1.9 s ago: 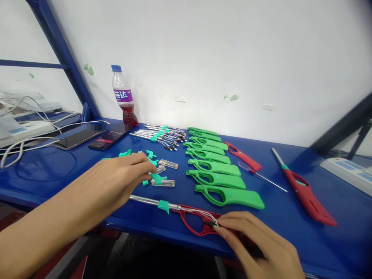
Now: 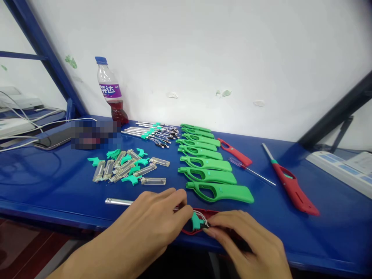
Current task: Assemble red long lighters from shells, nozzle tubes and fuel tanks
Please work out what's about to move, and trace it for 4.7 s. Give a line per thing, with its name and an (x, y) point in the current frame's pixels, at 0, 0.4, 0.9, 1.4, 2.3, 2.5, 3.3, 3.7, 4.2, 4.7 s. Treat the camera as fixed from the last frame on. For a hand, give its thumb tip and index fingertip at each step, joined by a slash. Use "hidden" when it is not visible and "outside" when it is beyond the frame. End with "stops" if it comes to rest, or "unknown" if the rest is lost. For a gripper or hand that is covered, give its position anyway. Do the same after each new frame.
left hand: (159, 221)/(187, 223) (160, 217)/(189, 216) (166, 214)/(186, 217) (190, 224)/(188, 223) (155, 218)/(185, 221) (155, 219)/(184, 222) stops

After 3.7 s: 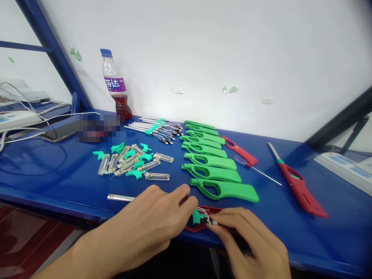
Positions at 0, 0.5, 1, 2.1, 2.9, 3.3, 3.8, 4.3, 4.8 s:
left hand: (159, 215)/(186, 218) (160, 216)/(187, 218) (161, 214)/(185, 218) (164, 212)/(189, 216) (164, 212)/(188, 219) (186, 222)/(189, 225) (164, 222)/(185, 223) (193, 208)/(192, 218) (199, 207)/(196, 212)
right hand: (213, 222)/(211, 223) (215, 222)/(213, 224) (216, 221)/(213, 225) (217, 222)/(207, 219) (223, 225)/(209, 220) (220, 227)/(207, 217) (218, 228)/(208, 218) (215, 223)/(208, 214) (217, 222)/(208, 211)

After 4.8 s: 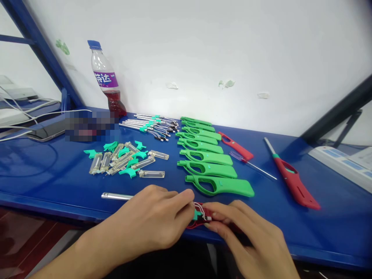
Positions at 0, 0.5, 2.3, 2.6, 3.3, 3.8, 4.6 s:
metal nozzle tube with wires: (127, 198) hidden (142, 198) stops
clear fuel tank: (152, 174) (152, 174) (168, 177) (214, 228) (235, 199) (231, 200) (228, 201)
left hand: (193, 204)/(191, 209) (159, 196)/(181, 203) (160, 175)/(162, 175) (191, 226)/(208, 221) unknown

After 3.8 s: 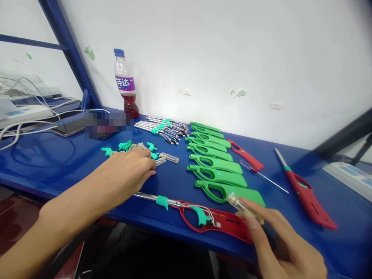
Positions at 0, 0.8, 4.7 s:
left hand: (150, 169)/(148, 173) (146, 167)/(146, 174) (201, 196)/(211, 200)

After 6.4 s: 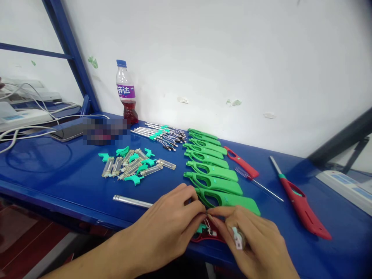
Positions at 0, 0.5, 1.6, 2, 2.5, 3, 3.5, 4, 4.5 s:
clear fuel tank: (239, 237) hidden (227, 220) (228, 220) (227, 220) (223, 219) (221, 219) (224, 221) (220, 223)

